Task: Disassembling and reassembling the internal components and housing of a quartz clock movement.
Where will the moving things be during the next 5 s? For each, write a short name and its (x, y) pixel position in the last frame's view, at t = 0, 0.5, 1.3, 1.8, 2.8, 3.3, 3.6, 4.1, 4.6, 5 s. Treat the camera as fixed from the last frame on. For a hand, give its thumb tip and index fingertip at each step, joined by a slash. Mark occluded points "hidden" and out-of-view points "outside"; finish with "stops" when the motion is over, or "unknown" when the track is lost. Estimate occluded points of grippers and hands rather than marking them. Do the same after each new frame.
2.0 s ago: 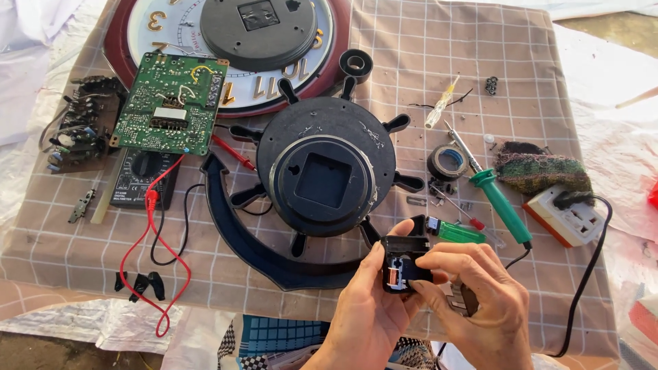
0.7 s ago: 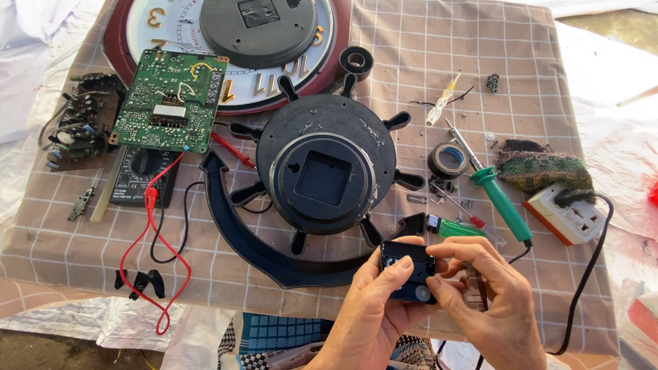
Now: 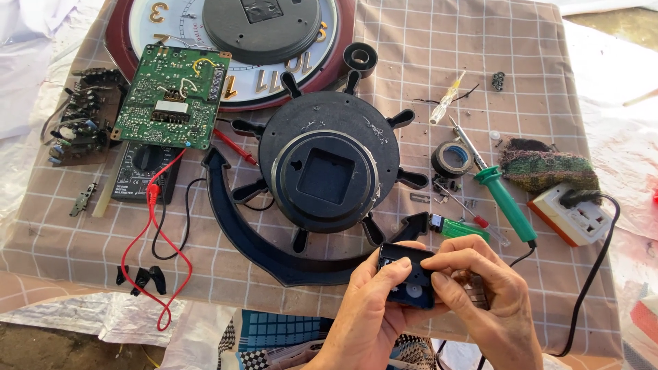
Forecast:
black clock movement housing: (406, 274) (411, 275) (398, 266) (387, 269) (355, 245) (357, 249) (363, 251) (360, 252) (372, 257) (368, 255)
translucent clock movement cover: (477, 293) (472, 289) (470, 277) (467, 275) (523, 293) (493, 293) (423, 308) (455, 279) (468, 291) (454, 264)
left hand: (410, 261)/(422, 250) (422, 264)/(426, 249) (391, 244)/(405, 238) (398, 265)/(399, 253) (366, 244)/(363, 221) (343, 232)/(365, 225) (329, 231)/(371, 224) (328, 233)/(367, 223) (342, 237)/(377, 217) (338, 235)/(373, 215)
right hand: (434, 276)/(423, 271) (437, 279)/(435, 251) (480, 248)/(460, 232) (470, 249)/(450, 237) (502, 270)/(493, 263) (457, 266)/(461, 258) (390, 292)/(384, 267) (504, 246)/(442, 231) (509, 250)/(471, 256) (465, 277)/(456, 238)

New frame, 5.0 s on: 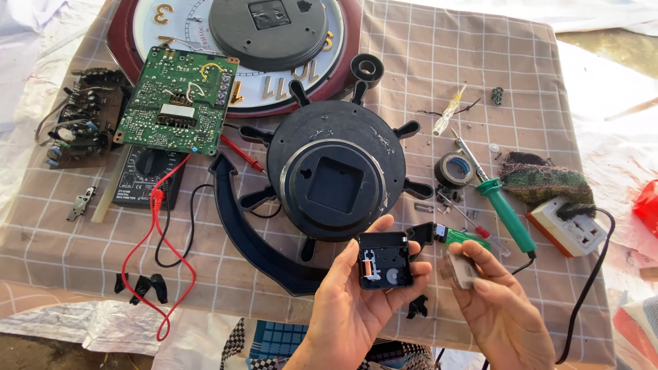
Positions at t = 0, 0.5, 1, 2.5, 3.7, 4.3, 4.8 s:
black clock movement housing: (385, 260) (380, 256) (375, 275) (386, 259) (357, 242) (357, 258) (358, 256)
translucent clock movement cover: (464, 270) (502, 275) (499, 280) (392, 272) (361, 255) (362, 273) (363, 271)
left hand: (356, 240)/(388, 221) (351, 239)/(383, 216) (341, 255)/(381, 234) (357, 237)/(390, 217) (359, 250)/(365, 216) (358, 260)/(363, 227) (365, 257)/(362, 227)
right hand: (475, 283)/(465, 244) (533, 260)/(480, 252) (529, 288)/(484, 260) (404, 290)/(395, 258) (420, 249)/(422, 218) (372, 287)/(380, 282) (382, 273)/(379, 256)

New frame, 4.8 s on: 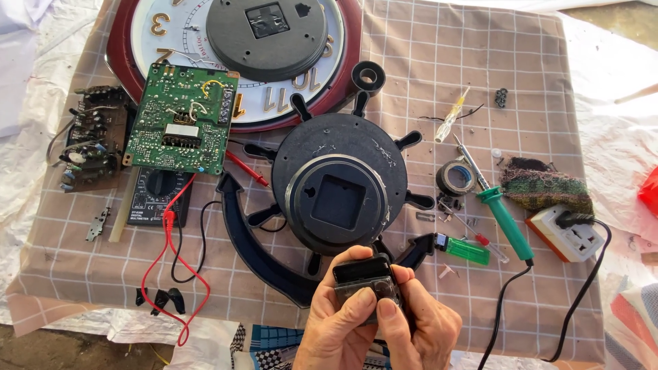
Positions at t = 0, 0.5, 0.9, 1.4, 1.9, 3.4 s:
black clock movement housing: (365, 283) (386, 277) (393, 277) (391, 273) (408, 291) (393, 273)
translucent clock movement cover: (370, 297) (389, 290) (398, 289) (395, 284) (409, 295) (396, 285)
left hand: (371, 289)/(368, 254) (372, 282)/(393, 276) (356, 275)/(406, 295) (409, 309)/(404, 273) (415, 309)/(403, 285) (379, 273)/(375, 291)
right hand: (388, 301)/(384, 278) (418, 280)/(394, 284) (423, 282)/(414, 315) (420, 278)/(400, 292) (425, 291)/(414, 265) (424, 274)/(410, 272)

